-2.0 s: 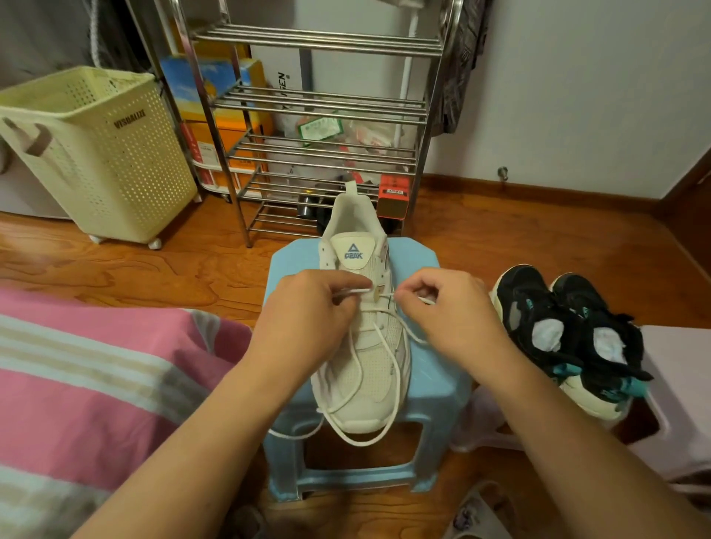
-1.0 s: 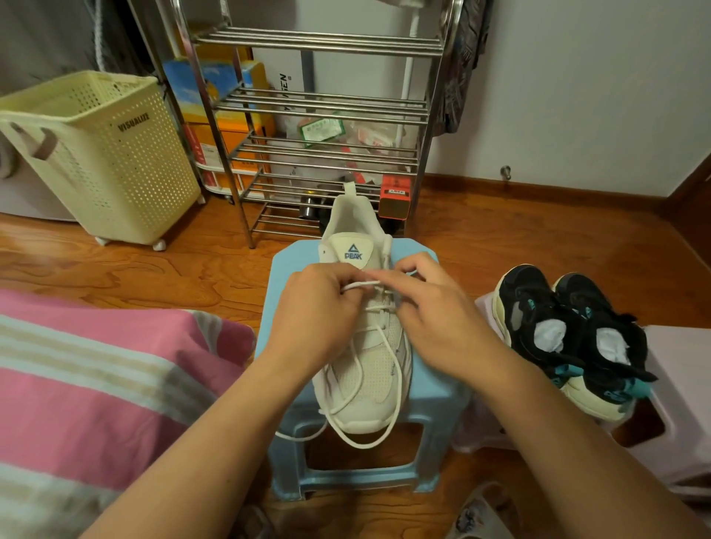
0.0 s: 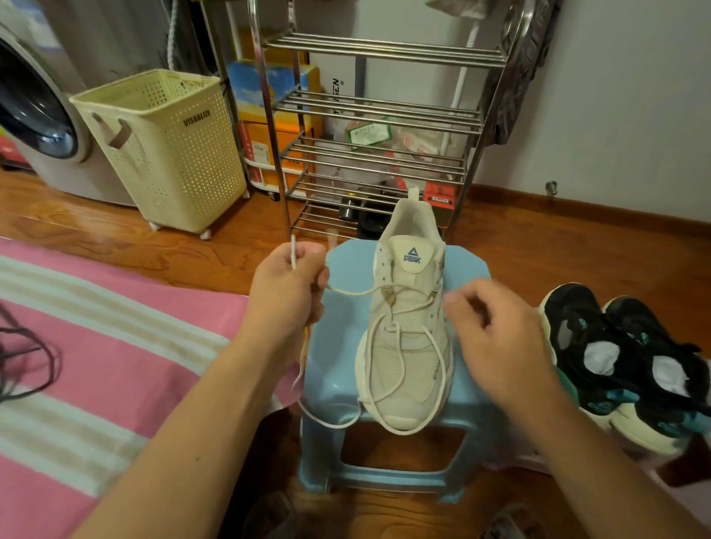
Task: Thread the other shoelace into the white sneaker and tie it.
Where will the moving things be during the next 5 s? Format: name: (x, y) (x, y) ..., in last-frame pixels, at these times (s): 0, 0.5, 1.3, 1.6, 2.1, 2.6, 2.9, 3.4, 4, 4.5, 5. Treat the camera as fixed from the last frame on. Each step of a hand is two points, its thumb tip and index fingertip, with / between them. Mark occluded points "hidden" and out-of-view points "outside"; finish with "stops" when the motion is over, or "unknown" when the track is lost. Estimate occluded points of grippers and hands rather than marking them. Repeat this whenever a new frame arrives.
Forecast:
white sneaker: (407, 317) (406, 317) (396, 314) (395, 314) (392, 310) (397, 310) stops
white shoelace: (389, 320) (387, 325) (373, 319) (380, 325) (375, 319) (374, 318) (374, 317) (379, 324) (378, 323) (381, 324) (387, 339)
left hand: (319, 251)/(324, 260) (364, 282)/(368, 288) (215, 235)/(214, 239) (368, 295)/(370, 289) (338, 268)/(323, 292) (286, 245)/(282, 239) (260, 225)/(277, 245) (365, 276)/(362, 300) (368, 275)/(355, 295) (378, 275)/(370, 286) (399, 272)/(418, 245)
right hand: (445, 296)/(446, 315) (407, 269)/(391, 263) (427, 283)/(411, 285) (422, 295)/(408, 265) (430, 286)/(423, 287) (426, 268)/(415, 253) (419, 270)/(410, 255) (399, 267)/(381, 257) (388, 273)/(375, 264) (386, 271)/(377, 270) (402, 275)/(394, 261)

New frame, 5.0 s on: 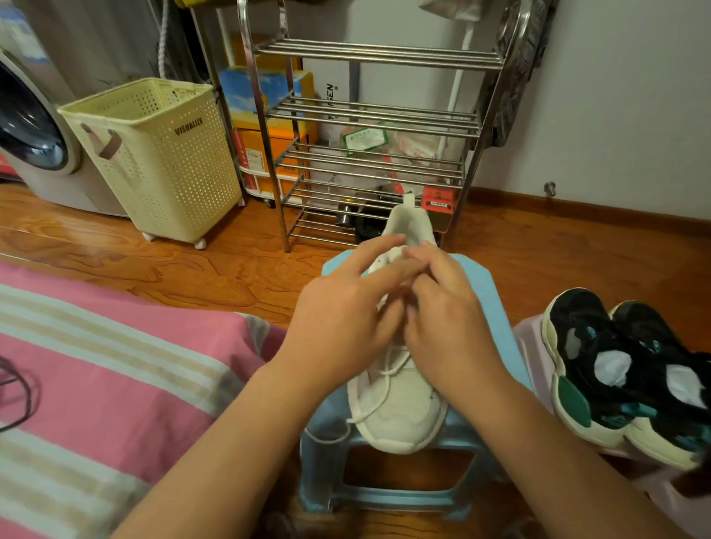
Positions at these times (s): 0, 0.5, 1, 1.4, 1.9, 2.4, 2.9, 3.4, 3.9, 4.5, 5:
white shoelace: (390, 361) (392, 345) (393, 343) (404, 346) (401, 343) (397, 342) (389, 321) (388, 326) (386, 330) (395, 320) (391, 326)
left hand: (401, 290)/(421, 260) (399, 283)/(400, 287) (388, 282)/(384, 283) (390, 302)/(394, 297) (399, 287)/(404, 284) (413, 291)/(408, 281) (314, 261)/(333, 258) (363, 297)/(369, 317) (359, 313)/(362, 332) (387, 341)/(368, 327) (373, 327)/(372, 321)
right hand: (404, 292)/(395, 276) (413, 282)/(412, 285) (419, 291)/(421, 295) (425, 291)/(425, 298) (429, 297)/(417, 286) (415, 294)/(416, 295) (501, 290)/(502, 270) (470, 273)/(455, 288) (411, 324)/(409, 320) (441, 290)/(432, 301) (411, 305)/(401, 295)

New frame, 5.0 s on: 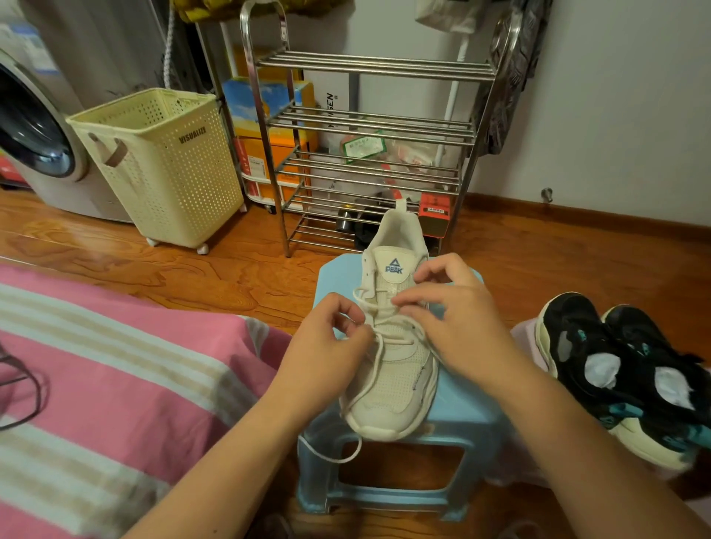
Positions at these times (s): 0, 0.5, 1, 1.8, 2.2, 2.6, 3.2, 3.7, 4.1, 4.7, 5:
white sneaker: (391, 326) (391, 324) (395, 323) (392, 325) (392, 324) (393, 324) (395, 323) (401, 320) (401, 320) (405, 325) (406, 325)
white shoelace: (383, 326) (384, 322) (401, 301) (386, 319) (385, 320) (395, 309) (394, 318) (389, 332) (404, 303) (421, 332) (420, 331)
left hand: (366, 327)/(365, 321) (378, 331)/(360, 307) (375, 325)/(363, 294) (365, 279)/(371, 285) (360, 284)/(360, 284) (380, 303)/(360, 305) (372, 305)/(357, 316) (384, 338)/(370, 331) (448, 326)/(437, 333) (411, 327)/(418, 315) (409, 324)/(426, 315)
right hand: (402, 306)/(393, 297) (412, 290)/(416, 290) (527, 269)/(521, 267) (419, 295)/(408, 282) (417, 298)/(408, 276) (441, 276)/(438, 288) (418, 306)/(425, 277) (392, 371)/(379, 353) (457, 326)/(425, 326) (435, 325)/(432, 338) (435, 325)/(431, 339)

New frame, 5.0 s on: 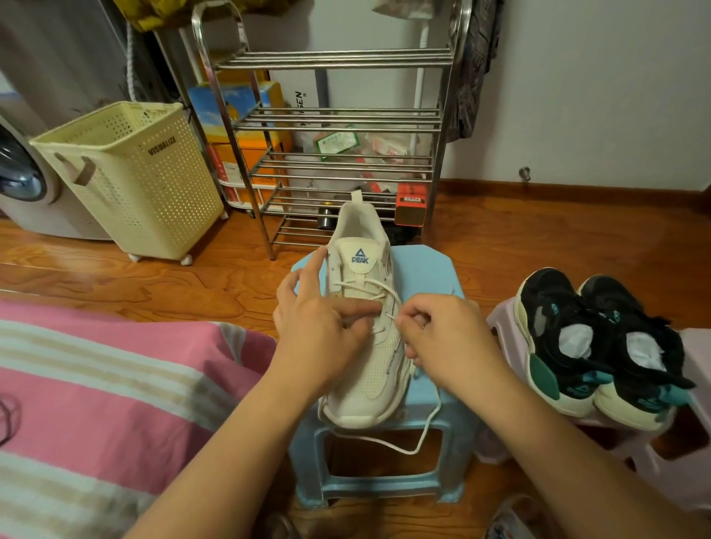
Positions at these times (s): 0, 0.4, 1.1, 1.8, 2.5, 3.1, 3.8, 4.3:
white sneaker: (364, 316) (364, 315) (329, 304) (380, 311) (399, 331) (391, 336) (384, 334) (384, 333)
white shoelace: (384, 320) (378, 316) (346, 318) (427, 292) (395, 330) (388, 346) (349, 328) (365, 338)
left hand: (373, 315)/(388, 304) (377, 315)/(391, 300) (311, 283)/(321, 281) (380, 261)/(385, 261) (243, 216)/(260, 218) (357, 331)/(352, 351) (151, 269)/(154, 271) (267, 304)/(254, 354)
right hand: (399, 313)/(395, 327) (391, 306)/(391, 321) (388, 341)/(376, 329) (437, 332)/(462, 290) (421, 376)/(424, 305) (439, 301)/(409, 323) (423, 296)/(410, 323) (413, 304)/(410, 324)

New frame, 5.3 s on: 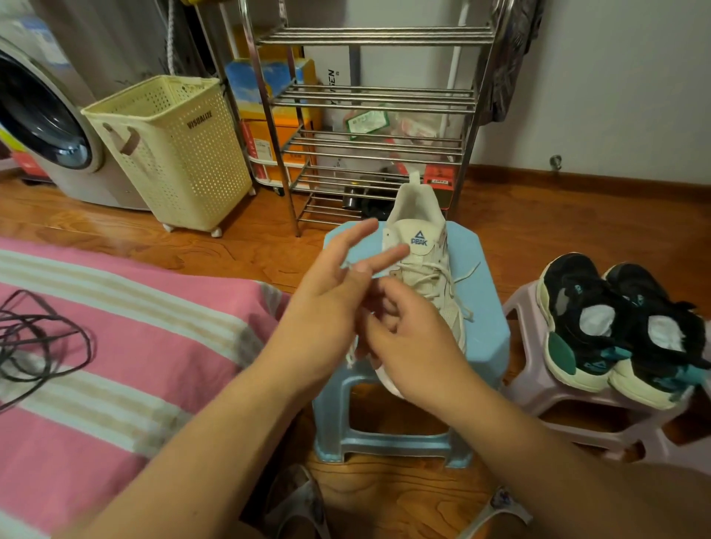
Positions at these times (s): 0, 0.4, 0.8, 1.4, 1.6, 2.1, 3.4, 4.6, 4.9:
white shoelace: (413, 278) (390, 283) (400, 287) (406, 288) (404, 286) (397, 288) (439, 279) (427, 283) (411, 281)
left hand: (365, 261)/(379, 228) (357, 273)/(374, 274) (377, 272)/(384, 276) (385, 261)/(386, 268) (390, 268)/(384, 271) (380, 262)/(384, 273) (402, 282)/(403, 259) (405, 188)/(417, 190) (317, 195)/(335, 234)
right hand: (351, 305)/(345, 296) (384, 288)/(378, 288) (414, 276)/(416, 272) (427, 274)/(405, 260) (412, 274)/(405, 260) (397, 278)/(390, 266) (654, 248)/(654, 235) (505, 243)/(493, 253) (494, 253)/(484, 261)

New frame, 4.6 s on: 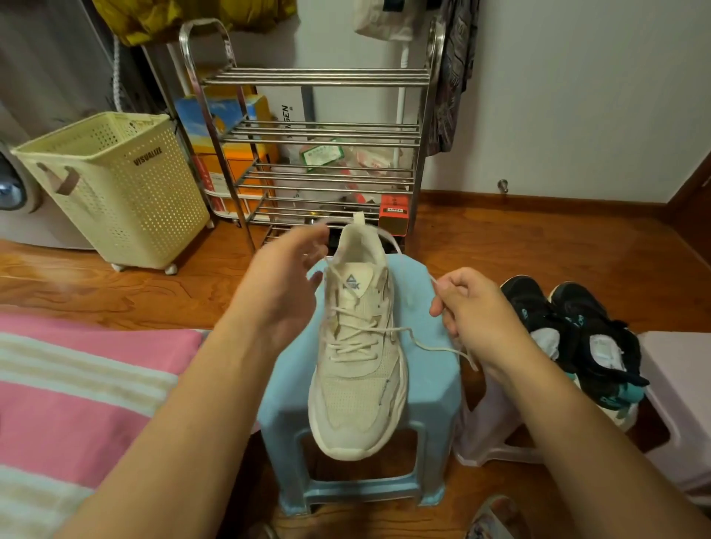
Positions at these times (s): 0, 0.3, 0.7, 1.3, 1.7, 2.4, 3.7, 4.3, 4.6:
white shoelace: (369, 327) (356, 323) (386, 323) (377, 328) (379, 331) (353, 330) (352, 324) (348, 326) (346, 324)
left hand: (336, 235)/(348, 236) (254, 240)/(276, 278) (375, 312)/(374, 297) (374, 303)/(380, 286) (374, 304)/(377, 302) (343, 296)/(348, 293) (324, 310)/(340, 299) (316, 298)/(331, 286) (325, 289)/(325, 289)
right hand: (444, 280)/(434, 290) (434, 291)/(425, 298) (394, 306)/(391, 311) (395, 303)/(392, 312) (387, 301)/(383, 287) (375, 296)/(370, 285) (364, 311)/(361, 306) (348, 303)/(352, 291) (354, 307)/(349, 294)

